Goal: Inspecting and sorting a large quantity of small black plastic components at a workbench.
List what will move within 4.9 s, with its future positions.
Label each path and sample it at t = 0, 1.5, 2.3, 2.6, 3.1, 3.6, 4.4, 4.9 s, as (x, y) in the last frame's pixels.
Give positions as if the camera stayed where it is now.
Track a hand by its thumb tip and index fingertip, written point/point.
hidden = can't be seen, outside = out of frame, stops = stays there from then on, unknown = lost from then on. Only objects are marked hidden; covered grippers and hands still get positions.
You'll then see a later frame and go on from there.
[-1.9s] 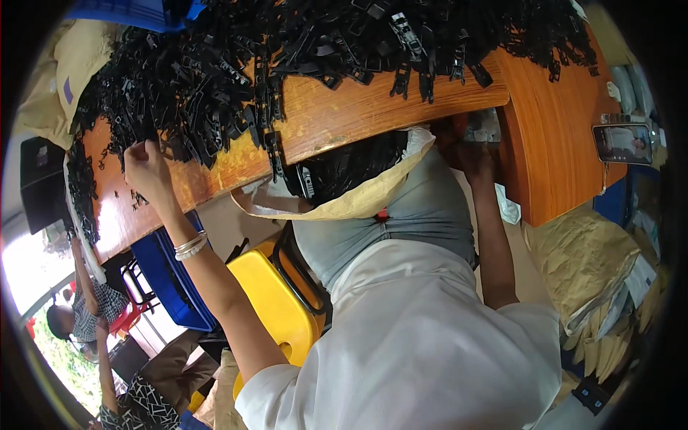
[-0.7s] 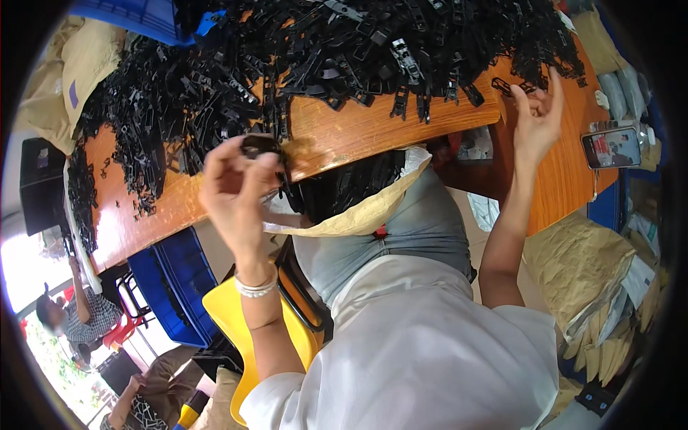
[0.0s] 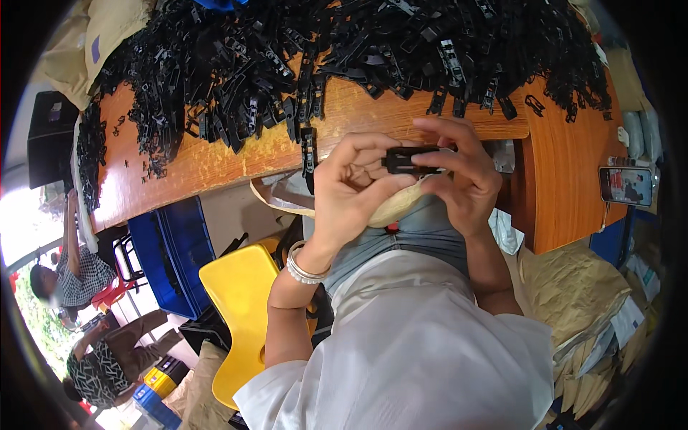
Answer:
black plastic clip: (409, 160) (368, 172) (395, 154) (393, 157) (387, 149) (411, 125) (400, 151) (389, 164)
black plastic clip lever: hidden hidden hidden hidden hidden (348, 97) (389, 129) (383, 151)
left hand: (407, 175)/(393, 140) (386, 177)/(380, 169) outside outside outside (351, 102)/(362, 76) (404, 170)/(390, 122) (394, 182)/(388, 143)
right hand: (418, 181)/(421, 160) (391, 186)/(392, 162) (417, 158)/(410, 149) (414, 159)/(407, 150) (409, 152)/(401, 141) (436, 124)/(425, 106) (419, 158)/(423, 130) (411, 162)/(405, 129)

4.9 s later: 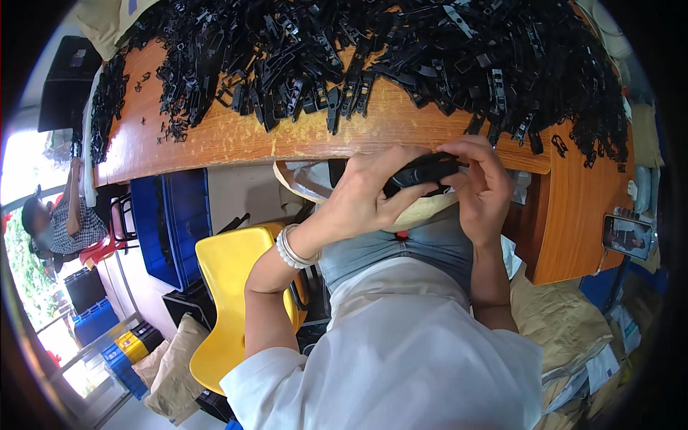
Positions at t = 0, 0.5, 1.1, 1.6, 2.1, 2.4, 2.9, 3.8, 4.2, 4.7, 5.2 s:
small black plastic loop insert: (559, 145) (559, 145) (559, 145) (479, 167) hidden hidden hidden hidden hidden hidden hidden
black plastic clip: hidden hidden (207, 90) (418, 173) (426, 185) (471, 154) (456, 133) (421, 145) (455, 133) (432, 152) (441, 140)
black plastic clip lever: hidden hidden hidden hidden hidden hidden (393, 98) (410, 142) hidden hidden hidden
left hand: (426, 191)/(428, 154) (310, 131)/(309, 114) (213, 104)/(210, 96) (415, 185)/(423, 147) (416, 170)/(441, 143) (414, 119)/(415, 108) (387, 95)/(394, 84) (437, 157)/(434, 145) (439, 36)/(437, 33) outside (393, 140)/(430, 100)
right hand: (444, 176)/(447, 144) (435, 176)/(431, 158) (555, 161)/(557, 152) (497, 175)/(499, 169) (446, 189)/(442, 178) (469, 178)/(475, 163) (473, 145)/(471, 133) (443, 156)/(448, 142) (470, 148)/(467, 131) (453, 160)/(450, 143) (464, 148)/(461, 125)

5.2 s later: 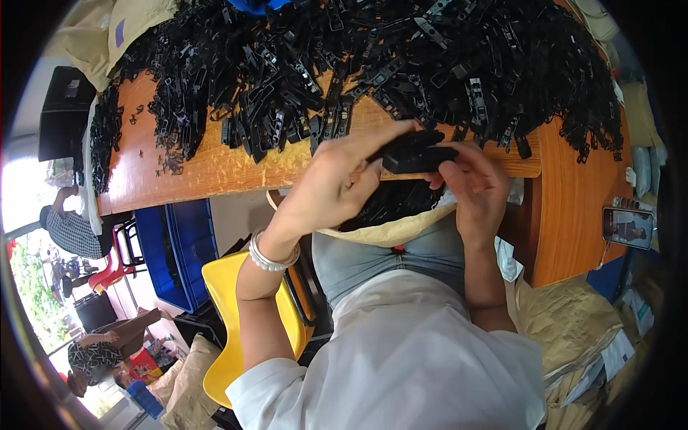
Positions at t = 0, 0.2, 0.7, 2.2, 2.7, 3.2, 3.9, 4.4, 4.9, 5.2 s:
black plastic clip: (419, 160) (418, 171) (403, 182) hidden hidden hidden hidden hidden hidden hidden
black plastic clip lever: (414, 141) (417, 146) (401, 171) hidden hidden hidden hidden hidden hidden hidden
black plastic clip: hidden hidden hidden (267, 113) (426, 177) (447, 178) (417, 161) (413, 164) (402, 175) (449, 159)
left hand: (371, 166)/(403, 122) (391, 185)/(407, 133) (399, 202)/(400, 163) (283, 121)/(260, 97) (424, 194)/(427, 156) (386, 171)/(388, 151) (383, 178)/(387, 166) (391, 178)/(393, 173) (418, 188)/(414, 183) (402, 81)/(401, 80)
right hand: (443, 166)/(439, 142) (442, 176)/(443, 150) (429, 182)/(421, 152) (555, 129)/(557, 123) (462, 174)/(456, 165) (454, 201)/(459, 186) (438, 168)/(431, 160) (432, 171)/(428, 171) (424, 191)/(428, 164) (470, 170)/(463, 153)

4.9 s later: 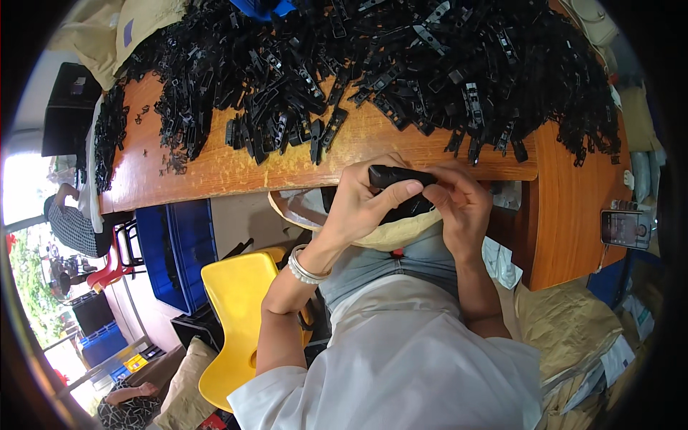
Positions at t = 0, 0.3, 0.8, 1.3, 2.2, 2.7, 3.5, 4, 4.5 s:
black plastic clip: (402, 177) (448, 164) (450, 197) (459, 175) (415, 185) (405, 199) (384, 200) stops
black plastic clip lever: hidden hidden hidden (406, 99) (396, 174) hidden hidden hidden hidden
black plastic clip: hidden hidden hidden hidden hidden hidden hidden (208, 122) (318, 149)
left hand: (417, 188)/(413, 184) (403, 86)/(402, 86) (417, 4)/outside (386, 96)/(392, 94) (411, 201)/(410, 157) (399, 215)/(400, 169) (231, 128)/(224, 128) (218, 129)/(208, 121) (324, 160)/(320, 130)
right hand: (423, 192)/(427, 166) (467, 173)/(461, 157) (470, 200)/(464, 188) (478, 176)/(465, 158) (435, 189)/(437, 168) (419, 199)/(417, 175) (408, 208)/(402, 198) (541, 159)/(542, 153) (555, 143)/(564, 146)

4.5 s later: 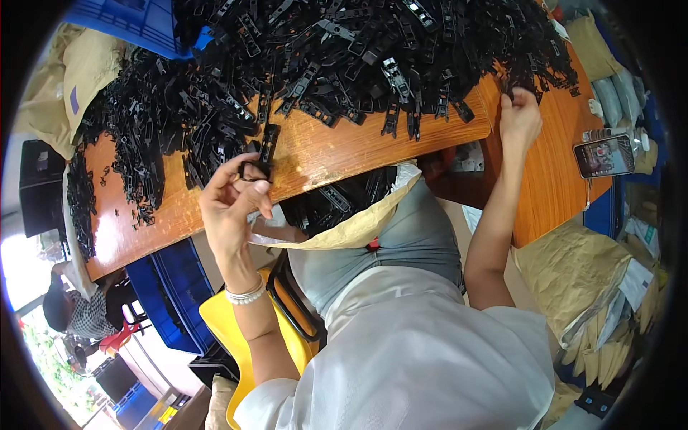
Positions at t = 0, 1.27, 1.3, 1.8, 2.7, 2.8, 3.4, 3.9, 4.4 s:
black plastic clip: (255, 171) (370, 179) (367, 179) (377, 152) (340, 174) (340, 171) (388, 173) (385, 163) (356, 154)
black plastic clip lever: (269, 143) (269, 143) (269, 143) (287, 142) (324, 178) (324, 176) hidden hidden hidden
left hand: (263, 180)/(252, 152) (377, 196)/(367, 162) (375, 198)/(367, 164) (287, 153)/(283, 148) (358, 177)/(352, 181) (359, 171)/(353, 177) outside (304, 14)/(287, 14) (329, 158)/(337, 140)
right hand: (504, 90)/(515, 91) (390, 189)/(382, 177) (390, 191)/(383, 179) (401, 157)/(393, 152) (364, 171)/(368, 151) (363, 173)/(363, 151) (408, 168)/(400, 159) (405, 162)/(396, 152) (375, 159)/(369, 134)

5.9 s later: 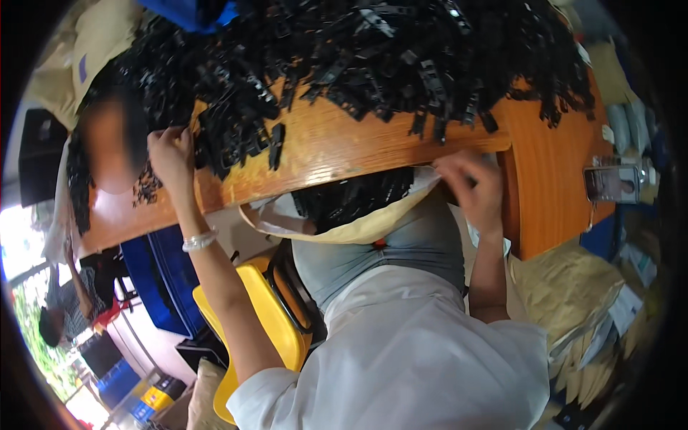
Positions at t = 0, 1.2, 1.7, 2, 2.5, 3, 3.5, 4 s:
black plastic clip: hidden (388, 160) (386, 167) (383, 171) (421, 136) (384, 146) (376, 146) (368, 161)
small black plastic loop insert: hidden (416, 154) (391, 165) hidden hidden hidden hidden hidden
black plastic clip lever: hidden hidden hidden hidden (346, 109) (354, 147) (353, 147) (352, 163)
left hand: (185, 127)/(177, 128) (397, 174)/(393, 140) (392, 184)/(388, 154) (386, 184)/(387, 156) (341, 125)/(339, 109) (357, 156)/(360, 147) (345, 140)/(362, 156) (386, 171)/(382, 172)
right hand: (450, 169)/(445, 163) (422, 157)/(419, 143) (414, 162)/(405, 148) (406, 177)/(408, 162) (436, 150)/(432, 139) (404, 146)/(395, 148) (396, 153)/(392, 152) (395, 164)/(392, 148)

